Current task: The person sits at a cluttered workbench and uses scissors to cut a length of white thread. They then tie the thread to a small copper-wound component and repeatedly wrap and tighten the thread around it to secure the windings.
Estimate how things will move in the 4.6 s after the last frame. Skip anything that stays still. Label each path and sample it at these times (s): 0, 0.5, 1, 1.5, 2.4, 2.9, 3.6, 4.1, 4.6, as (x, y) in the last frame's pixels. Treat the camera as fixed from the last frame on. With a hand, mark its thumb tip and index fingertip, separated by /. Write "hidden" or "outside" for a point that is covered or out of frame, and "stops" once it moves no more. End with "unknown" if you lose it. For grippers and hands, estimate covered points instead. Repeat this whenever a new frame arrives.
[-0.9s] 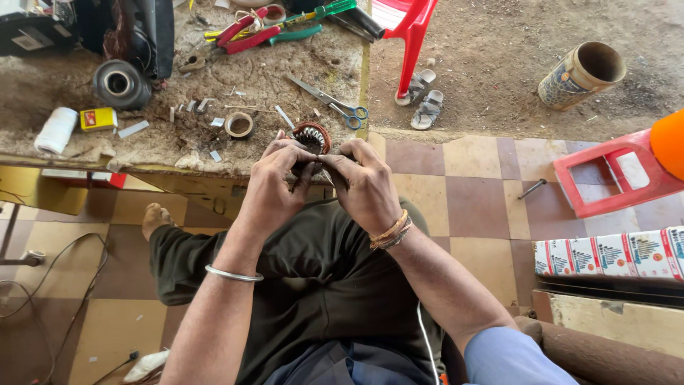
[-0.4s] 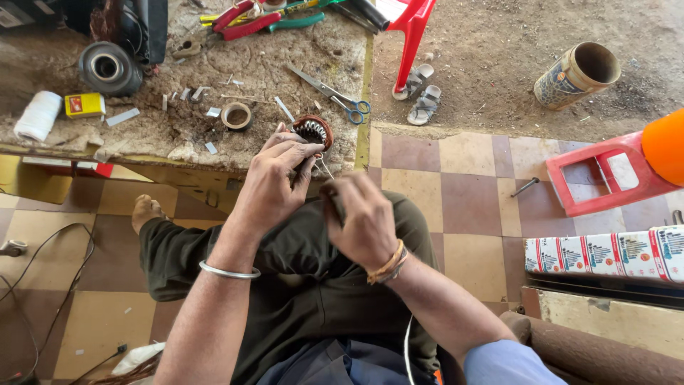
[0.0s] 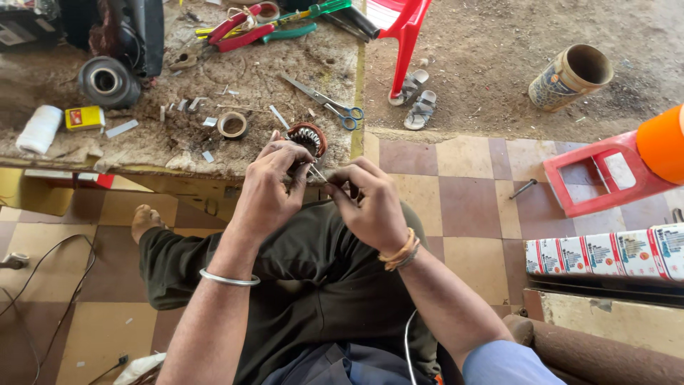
white thread: (321, 176) (369, 200) (401, 264) (370, 218) (369, 222) (334, 217) (364, 214) (334, 228) (325, 219)
left hand: (305, 168)/(309, 158) (306, 168)/(314, 154) (306, 169)/(309, 162) (311, 172)/(307, 163) (295, 182)/(295, 157) (296, 170)/(293, 164) (296, 174)/(300, 164) (295, 172)/(298, 157) (297, 170)/(294, 150)
right hand: (333, 189)/(333, 179) (387, 145)/(382, 153) (333, 201)/(338, 199) (365, 98)/(369, 112) (360, 163)/(359, 164) (341, 245)/(345, 227) outside/(502, 378) (337, 193)/(344, 185) (328, 186)/(332, 176)

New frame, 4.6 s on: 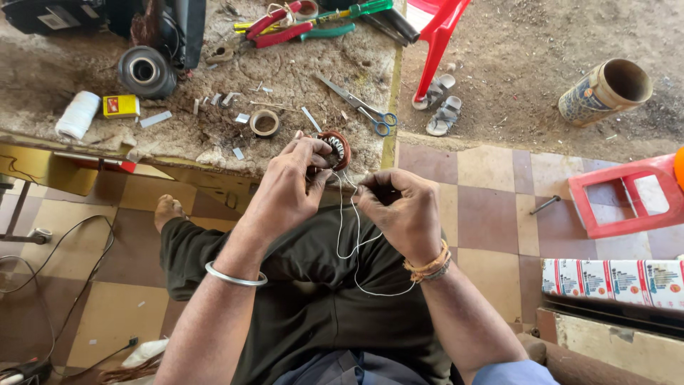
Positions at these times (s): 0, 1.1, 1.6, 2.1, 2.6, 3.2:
white thread: (354, 225) (357, 232) (349, 235) (355, 246) (357, 233) (356, 227)
left hand: (329, 173)/(328, 152) (329, 169)/(307, 126) (329, 167)/(309, 122) (328, 171)/(327, 157) stops
right hand: (359, 191)/(364, 182) (344, 155)/(342, 138) (338, 106)/(338, 103) (397, 164)/(394, 155) (359, 186)/(358, 175) (363, 212)/(356, 190)

